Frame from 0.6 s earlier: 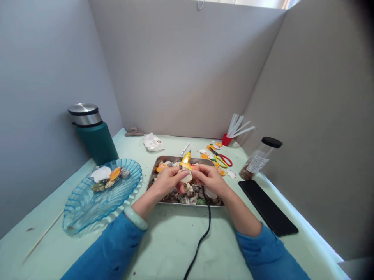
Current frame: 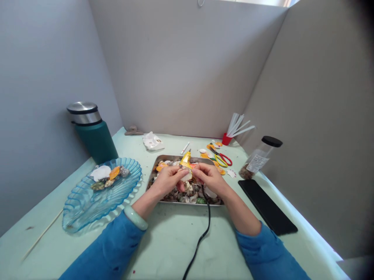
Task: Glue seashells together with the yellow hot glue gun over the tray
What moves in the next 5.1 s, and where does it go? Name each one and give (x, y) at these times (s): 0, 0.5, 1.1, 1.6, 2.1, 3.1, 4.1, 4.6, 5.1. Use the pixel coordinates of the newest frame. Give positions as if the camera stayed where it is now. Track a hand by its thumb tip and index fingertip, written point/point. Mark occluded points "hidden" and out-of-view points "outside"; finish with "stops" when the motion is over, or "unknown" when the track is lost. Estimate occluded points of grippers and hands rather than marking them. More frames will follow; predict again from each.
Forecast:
left hand: (190, 171)/(185, 184) (189, 171)/(185, 183) (190, 172)/(190, 172) (190, 168)/(187, 167) (188, 169)/(186, 167) (188, 169)/(187, 166) (188, 170)/(189, 164) (190, 171)/(191, 172) (190, 174)/(188, 170)

